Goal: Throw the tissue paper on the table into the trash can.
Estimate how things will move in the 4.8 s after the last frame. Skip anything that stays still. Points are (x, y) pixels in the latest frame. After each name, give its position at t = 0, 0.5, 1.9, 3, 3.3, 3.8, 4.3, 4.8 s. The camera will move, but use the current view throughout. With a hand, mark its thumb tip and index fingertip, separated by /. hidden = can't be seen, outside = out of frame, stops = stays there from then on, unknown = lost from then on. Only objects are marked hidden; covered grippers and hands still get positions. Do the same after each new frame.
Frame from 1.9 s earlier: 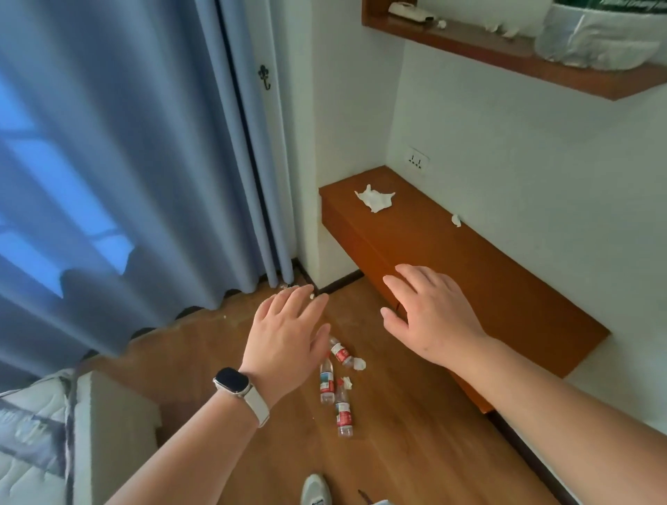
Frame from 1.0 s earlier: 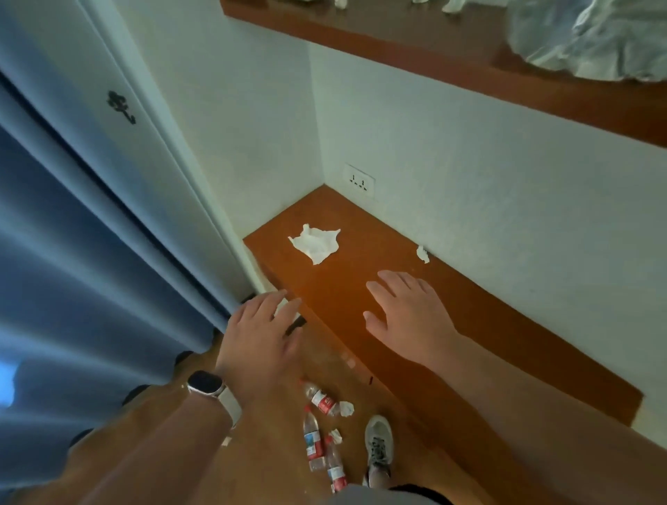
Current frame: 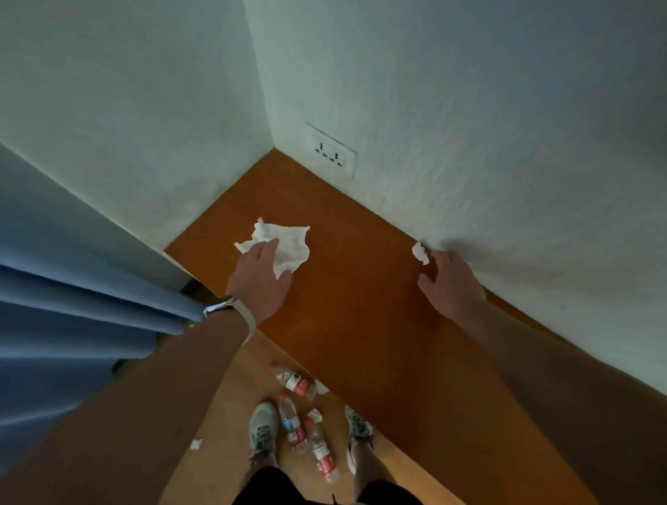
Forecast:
large white tissue: (281, 245) (289, 244) (315, 308) outside hidden hidden hidden hidden
small crumpled tissue: (420, 252) (409, 263) (383, 342) outside hidden hidden hidden hidden
left hand: (291, 269)/(275, 240) (290, 264)/(282, 245) (297, 318)/(296, 312) outside unknown
right hand: (420, 274)/(432, 253) (407, 264)/(407, 259) (382, 345)/(373, 341) unknown

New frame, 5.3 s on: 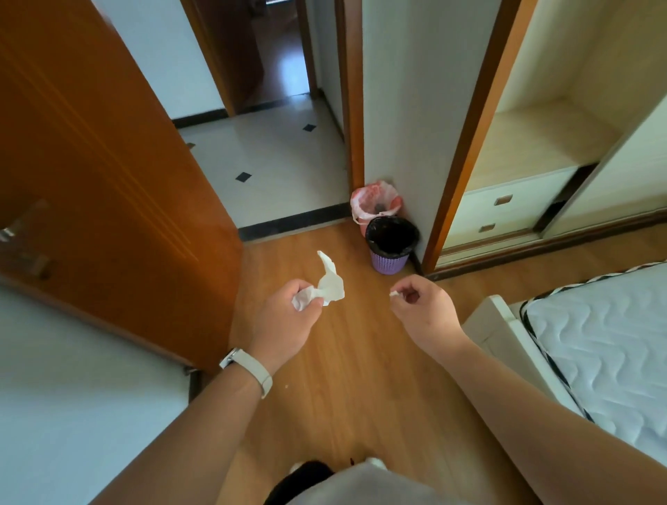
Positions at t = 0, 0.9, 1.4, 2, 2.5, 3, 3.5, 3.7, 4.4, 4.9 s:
large white tissue: (326, 285) (341, 152) (365, 138) (386, 139) (385, 193) (386, 212) (389, 175) (389, 175) hidden hidden
small crumpled tissue: (394, 295) (396, 173) (409, 158) (411, 157) (402, 198) (393, 227) hidden hidden hidden hidden
left hand: (321, 295)/(317, 293) (339, 170)/(337, 167) (360, 155)/(359, 153) (379, 152)/(378, 151) (379, 201)/(378, 201) (381, 221)/(381, 219) (382, 181)/(386, 179) (381, 162)/(387, 161) (405, 125)/(416, 126) (449, 141)/(468, 142)
right hand: (393, 294)/(390, 292) (398, 174)/(395, 171) (410, 160)/(407, 157) (412, 159)/(410, 157) (403, 199)/(400, 198) (398, 224)/(400, 225) (402, 188)/(407, 191) (397, 169)/(403, 173) (415, 138)/(430, 143) (457, 166)/(476, 174)

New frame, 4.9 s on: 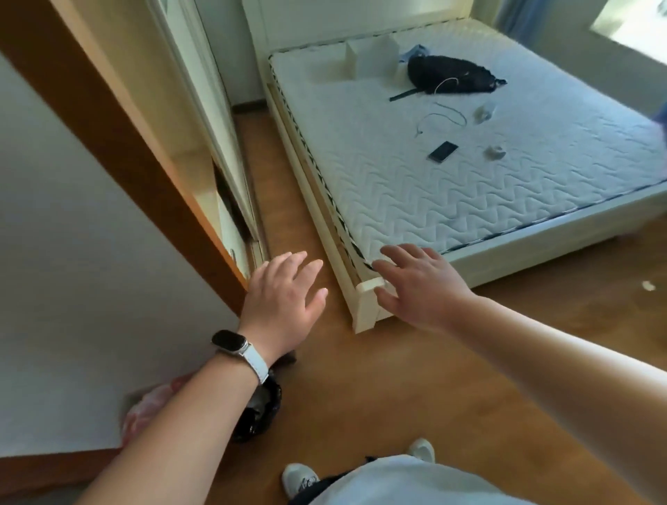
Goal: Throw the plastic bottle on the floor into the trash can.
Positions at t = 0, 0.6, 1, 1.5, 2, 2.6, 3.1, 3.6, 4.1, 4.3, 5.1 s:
left hand: (321, 291)/(314, 268) (602, 271)/(591, 247) outside outside outside outside outside outside outside outside outside
right hand: (377, 288)/(376, 270) outside/(662, 269) outside outside outside outside outside outside outside outside outside

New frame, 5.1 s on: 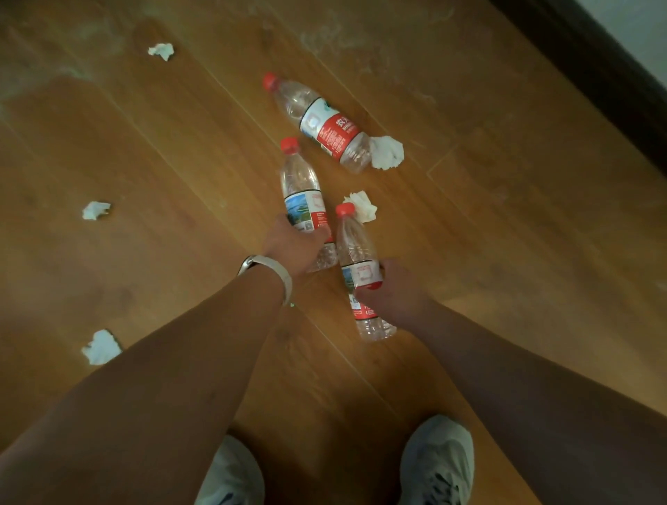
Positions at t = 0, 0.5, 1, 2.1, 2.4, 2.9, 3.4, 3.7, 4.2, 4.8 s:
red-capped plastic bottle: (305, 206) (288, 187) outside hidden hidden hidden hidden hidden hidden hidden
red-capped plastic bottle: (362, 275) (367, 240) hidden hidden hidden hidden hidden hidden hidden hidden
left hand: (331, 228)/(307, 223) (307, 230)/(278, 204) unknown
right hand: (355, 291)/(370, 271) (358, 265)/(371, 241) unknown

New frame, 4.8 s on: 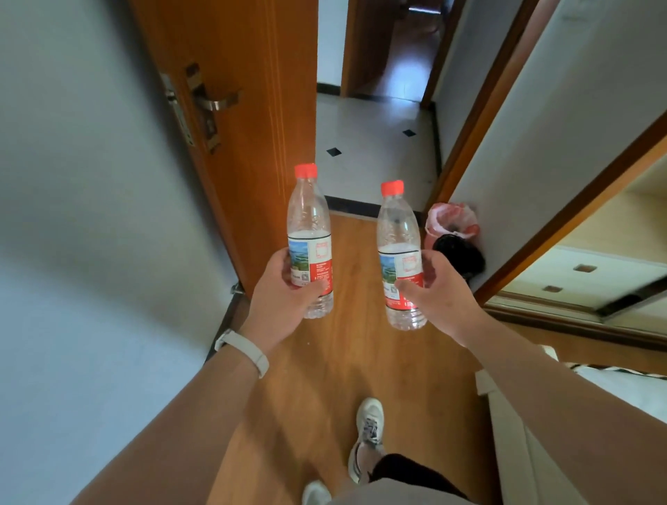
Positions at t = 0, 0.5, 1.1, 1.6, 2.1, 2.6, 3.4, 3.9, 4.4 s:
red-capped plastic bottle: (310, 244) (375, 171) (415, 127) (411, 93) (430, 80) (476, 81) (487, 125) (469, 186) (463, 214)
red-capped plastic bottle: (400, 258) (439, 191) (463, 160) (462, 130) (475, 116) (505, 120) (497, 153) (476, 205) (471, 221)
left hand: (330, 280)/(304, 248) (386, 201)/(366, 176) (423, 150)/(407, 132) (415, 109)/(406, 97) (430, 92)/(426, 82) (474, 92)/(471, 83) (480, 131)/(482, 127) (461, 191)/(464, 185) (456, 215)/(461, 208)
right hand: (394, 280)/(409, 253) (436, 198)/(449, 186) (462, 162)/(473, 156) (456, 128)/(470, 127) (467, 114)/(481, 115) (500, 117)/(511, 120) (488, 153)/(496, 157) (468, 203)/(474, 210) (464, 216)/(478, 224)

